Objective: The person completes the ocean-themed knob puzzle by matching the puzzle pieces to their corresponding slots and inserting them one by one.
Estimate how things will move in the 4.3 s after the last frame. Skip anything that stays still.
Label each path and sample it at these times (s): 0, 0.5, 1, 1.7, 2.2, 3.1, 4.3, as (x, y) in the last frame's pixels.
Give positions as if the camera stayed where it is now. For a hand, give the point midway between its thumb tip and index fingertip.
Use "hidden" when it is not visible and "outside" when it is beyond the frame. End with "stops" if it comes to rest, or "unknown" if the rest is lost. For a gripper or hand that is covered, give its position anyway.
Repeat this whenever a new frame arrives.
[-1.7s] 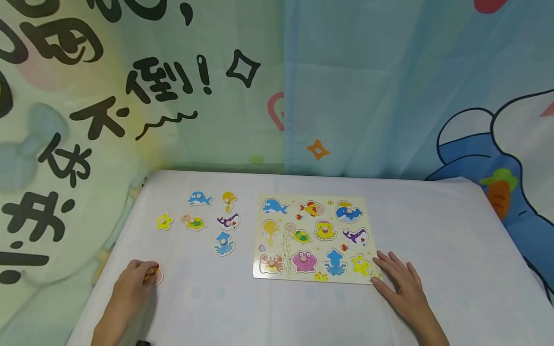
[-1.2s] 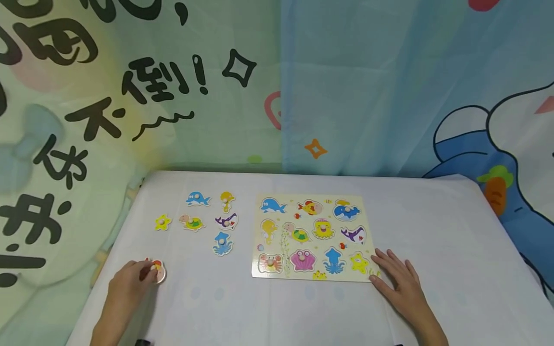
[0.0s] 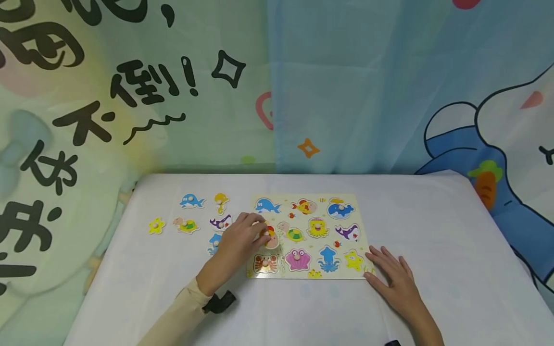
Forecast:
red and yellow fish puzzle piece: (267, 236) (297, 211) (306, 208) stops
left hand: (280, 234) (307, 208) (316, 205) (318, 206) (318, 206) (318, 205) (306, 190)

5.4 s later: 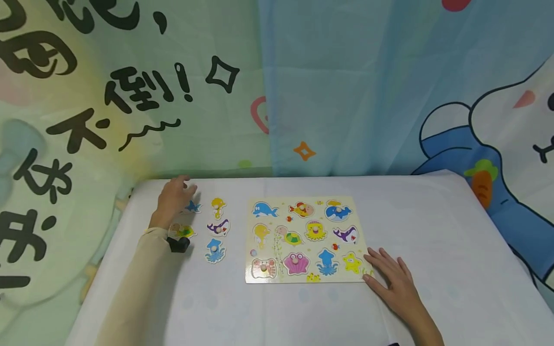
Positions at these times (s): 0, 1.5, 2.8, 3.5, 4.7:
blue dolphin puzzle piece: (190, 206) (190, 207) (259, 208) (266, 210) (264, 209)
left hand: (207, 183) (205, 204) (264, 204) (276, 208) (286, 202)

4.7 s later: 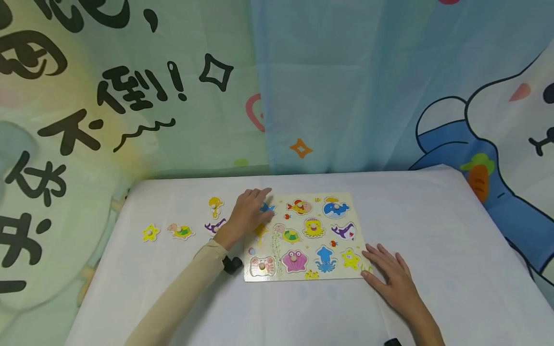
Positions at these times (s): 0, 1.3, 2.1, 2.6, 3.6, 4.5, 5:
blue squid puzzle piece: (212, 249) (212, 249) (212, 249) (212, 249) (213, 250) (261, 261) (320, 269)
left hand: (284, 200) (265, 251) (264, 293) (259, 289) (228, 247) (273, 255) (330, 260)

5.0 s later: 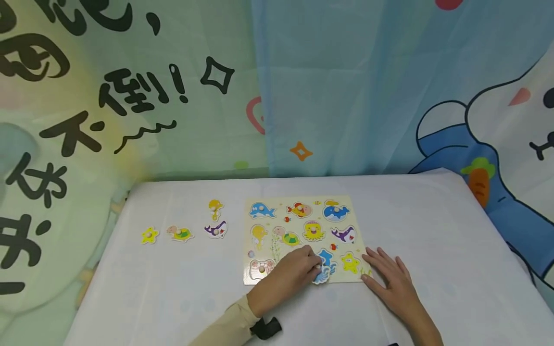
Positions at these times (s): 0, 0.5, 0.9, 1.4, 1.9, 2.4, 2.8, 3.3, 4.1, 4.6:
yellow seahorse puzzle piece: (216, 210) (216, 210) (216, 210) (216, 210) (216, 210) (216, 210) (216, 210) (216, 210) (216, 209) (229, 219)
left hand: (330, 263) (340, 259) (339, 258) (340, 257) (333, 256) (282, 252) (246, 253) (230, 241) (230, 210) (243, 219)

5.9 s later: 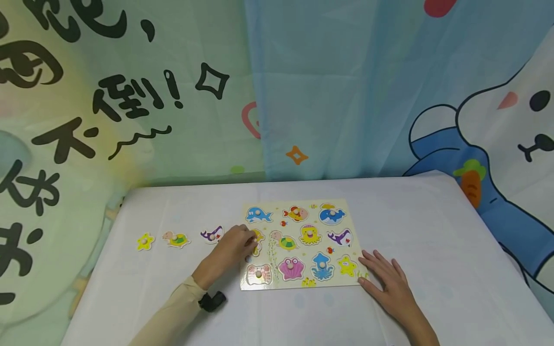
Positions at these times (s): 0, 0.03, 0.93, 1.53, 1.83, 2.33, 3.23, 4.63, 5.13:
left hand: (269, 240) (269, 240) (268, 240) (269, 239) (270, 239) (270, 239) (271, 242) (176, 239) (166, 243)

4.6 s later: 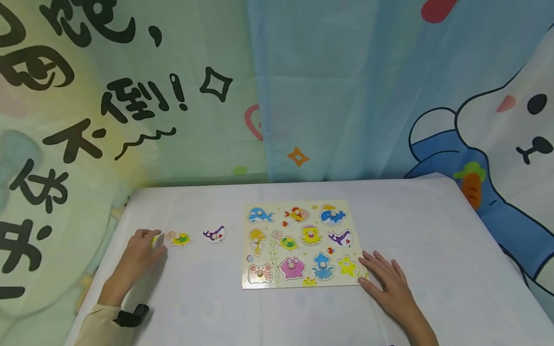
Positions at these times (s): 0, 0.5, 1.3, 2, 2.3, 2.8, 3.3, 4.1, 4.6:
left hand: (179, 238) (169, 241) (166, 238) (164, 241) (164, 240) (163, 242) (163, 242) (163, 241) (167, 240)

